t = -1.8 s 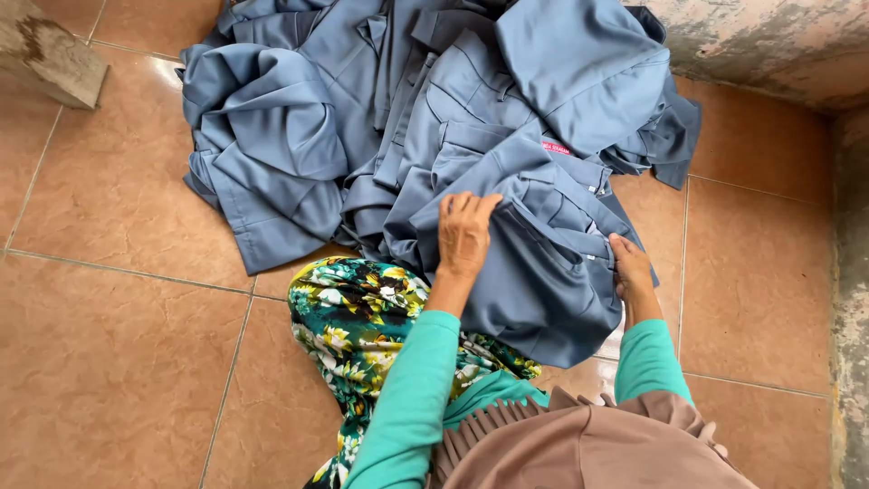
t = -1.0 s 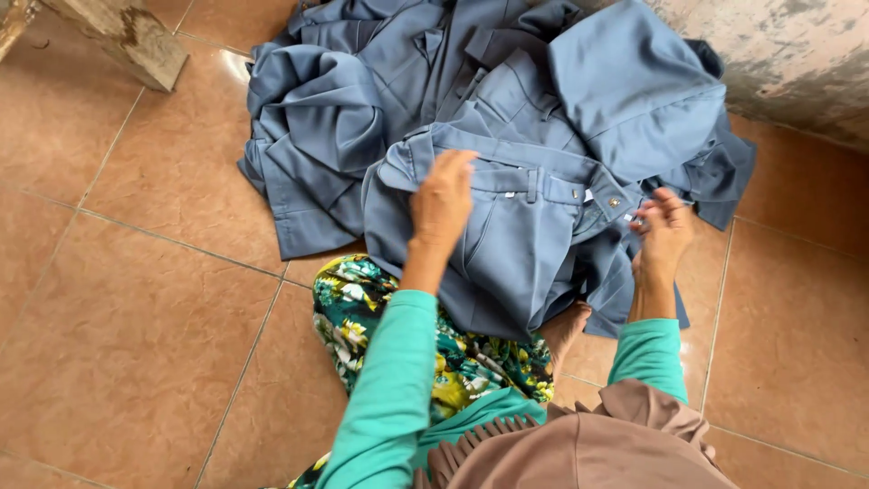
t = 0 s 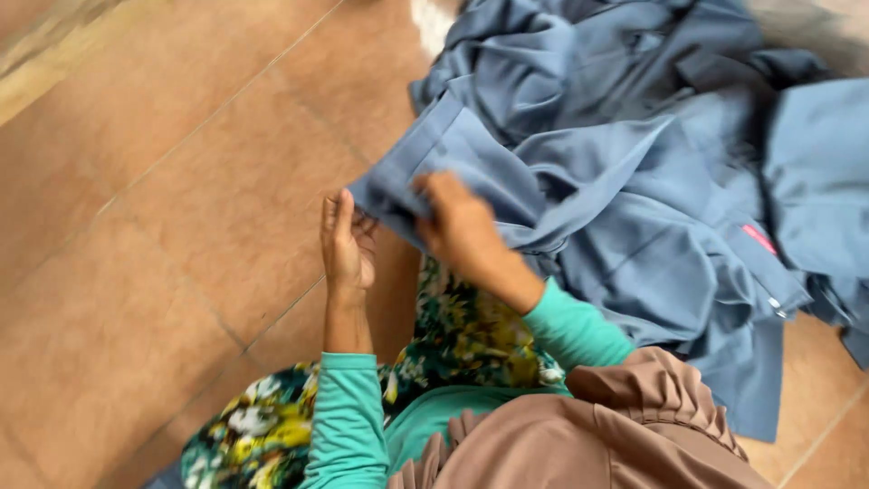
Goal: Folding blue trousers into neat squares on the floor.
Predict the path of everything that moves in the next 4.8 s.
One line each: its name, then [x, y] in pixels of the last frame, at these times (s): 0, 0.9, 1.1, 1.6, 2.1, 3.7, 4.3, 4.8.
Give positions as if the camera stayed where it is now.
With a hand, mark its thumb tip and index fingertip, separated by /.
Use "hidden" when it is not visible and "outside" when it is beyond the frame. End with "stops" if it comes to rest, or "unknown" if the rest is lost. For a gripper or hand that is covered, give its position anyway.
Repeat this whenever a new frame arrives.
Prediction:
blue trousers with curved pocket flap: [523, 204] [473, 215] [443, 198] [376, 193] [323, 250] [239, 292] [226, 311] [220, 311]
left hand: [344, 194]/[352, 197] [273, 144]/[257, 117] [207, 180]/[183, 163] [194, 323]/[175, 325] [143, 415]/[114, 442] [263, 334]/[278, 343] [305, 320]/[316, 321] [248, 344]/[282, 316]
right hand: [420, 219]/[416, 188] [445, 309]/[459, 279] [424, 234]/[430, 236] [341, 246]/[339, 242] [291, 315]/[279, 311] [299, 307]/[299, 286] [281, 282]/[275, 280] [329, 329]/[307, 336]

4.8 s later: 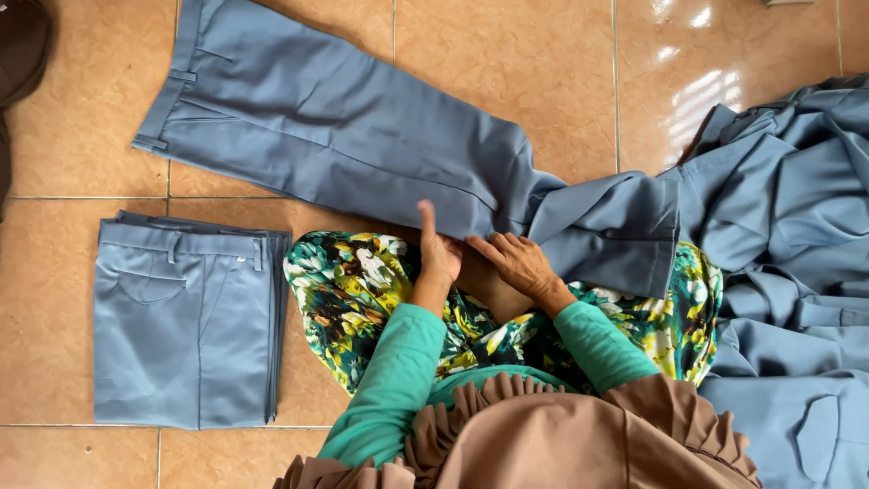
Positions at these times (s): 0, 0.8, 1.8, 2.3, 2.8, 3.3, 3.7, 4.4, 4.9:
blue trousers with curved pocket flap: [421, 156] [406, 133] [389, 130] [372, 91] [390, 134] [399, 132] [392, 131] [385, 119] [365, 156]
left hand: [418, 201]/[443, 200] [376, 121]/[399, 127] [364, 154]/[379, 168] [332, 86]/[357, 87] [411, 197]/[414, 224] [409, 189]/[415, 203] [386, 183]/[378, 189] [435, 156]/[422, 135] [424, 185]/[396, 166]
right hand: [494, 247]/[474, 238] [567, 212]/[565, 222] [570, 227]/[569, 223] [647, 111]/[626, 124] [619, 220]/[600, 202] [606, 212]/[616, 202] [588, 228]/[601, 219] [573, 183]/[589, 166] [556, 171]/[568, 148]

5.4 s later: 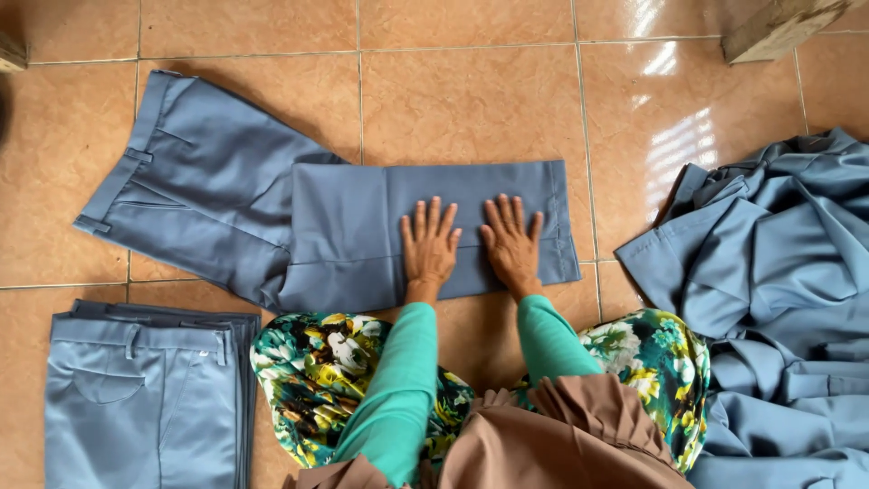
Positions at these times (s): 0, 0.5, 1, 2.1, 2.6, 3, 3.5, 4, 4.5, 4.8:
blue trousers with curved pocket flap: [333, 224] [333, 224] [333, 224] [404, 244] [421, 226] [378, 205] [370, 205] stops
left hand: [455, 229]/[447, 203] [446, 207]/[439, 180] [443, 201]/[431, 172] [516, 238]/[503, 215] [573, 229]/[569, 212] [383, 211]/[409, 213] [400, 225]/[383, 201] [415, 221]/[398, 199] [432, 188]/[421, 162] [471, 225]/[466, 198]
right hand: [484, 228]/[490, 202] [495, 215]/[503, 190] [528, 195]/[540, 171] [656, 241]/[661, 206] [600, 219]/[619, 176] [423, 221]/[445, 181] [482, 221]/[485, 207] [524, 229]/[543, 208] [508, 198]/[525, 173] [479, 226]/[491, 200]

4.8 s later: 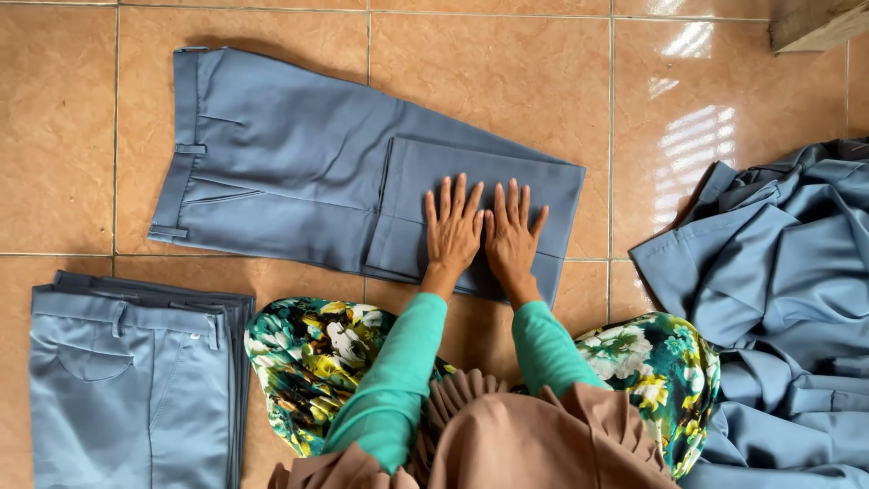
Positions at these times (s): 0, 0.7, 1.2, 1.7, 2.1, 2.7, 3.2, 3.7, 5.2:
blue trousers with curved pocket flap: [373, 183] [379, 186] [490, 213] [465, 214] [467, 204] [486, 206] [480, 211] [479, 214] [483, 223]
left hand: [481, 209]/[477, 179] [420, 220]/[408, 192] [523, 247]/[520, 223] [515, 327]/[511, 310] [541, 326]/[541, 331] [409, 225]/[400, 222] [389, 253]/[371, 239] [444, 238]/[439, 213] [447, 184]/[431, 155]
right hand: [489, 210]/[503, 183] [549, 242]/[566, 224] [666, 253]/[677, 218] [444, 190]/[459, 162] [500, 235]/[512, 216] [521, 239]/[527, 218] [527, 254]/[532, 228] [510, 233]/[517, 207] [565, 126]/[570, 142]

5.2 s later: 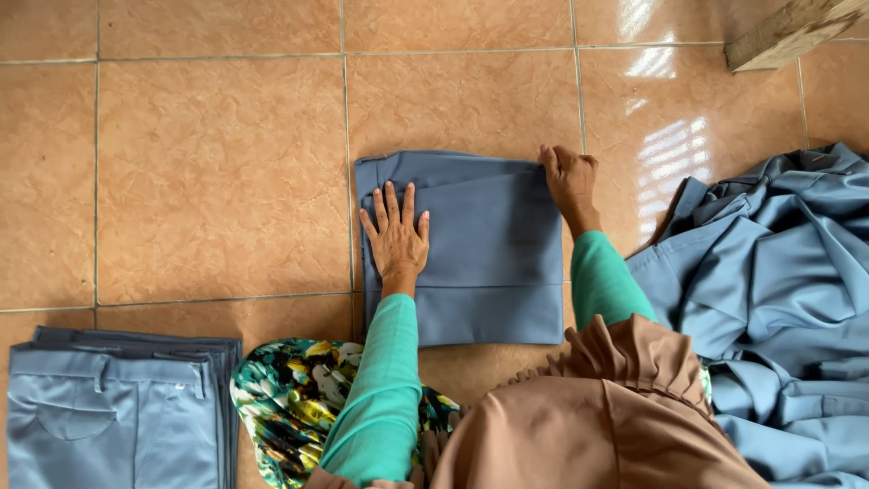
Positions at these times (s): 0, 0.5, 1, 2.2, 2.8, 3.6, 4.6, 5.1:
blue trousers with curved pocket flap: [464, 249] [461, 248] [461, 248] [393, 310] [446, 233] [446, 280] [117, 463] [146, 431]
left hand: [426, 214]/[408, 186] [425, 214]/[408, 186] [424, 214]/[406, 186] [395, 353]/[354, 333] [484, 321]/[486, 335] [467, 362]/[441, 354] outside outside
right hand: [536, 151]/[543, 165] [483, 242]/[494, 214] [498, 288]/[508, 259] [482, 343]/[471, 329] [503, 300]/[508, 279] [528, 238]/[548, 235] [157, 400]/[184, 340] [208, 390]/[210, 344]

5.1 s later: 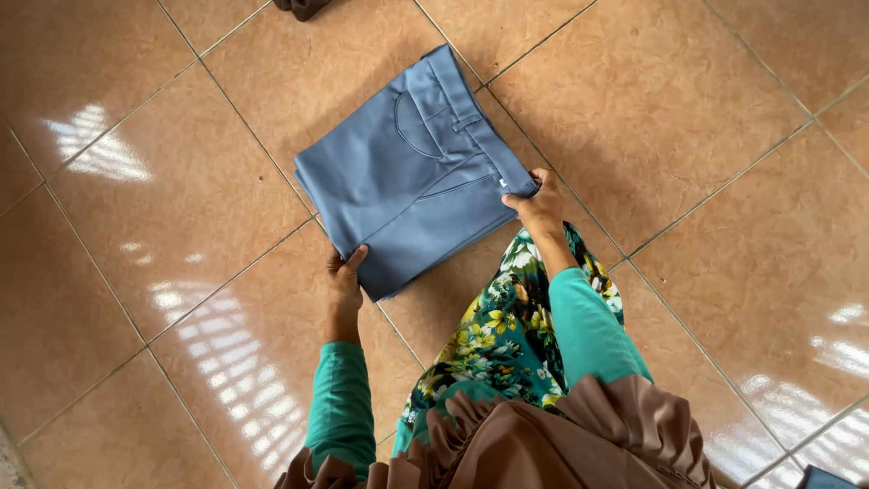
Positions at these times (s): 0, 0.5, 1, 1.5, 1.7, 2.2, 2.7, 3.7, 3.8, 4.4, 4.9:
left hand: [365, 245]/[347, 231] [364, 233]/[329, 222] [361, 238]/[336, 231] [370, 236]/[331, 225] [450, 205]/[437, 173] [490, 206]/[481, 177] [569, 195]/[568, 162] [776, 397]/[784, 368] [814, 459]/[833, 434] outside outside
right hand: [503, 197]/[531, 175] [515, 181]/[530, 172] [522, 185]/[531, 182] [522, 181]/[529, 155] [504, 186]/[509, 155] [500, 201]/[508, 165] [570, 195]/[597, 167] [780, 403]/[813, 408] [817, 464]/[855, 479] outside outside

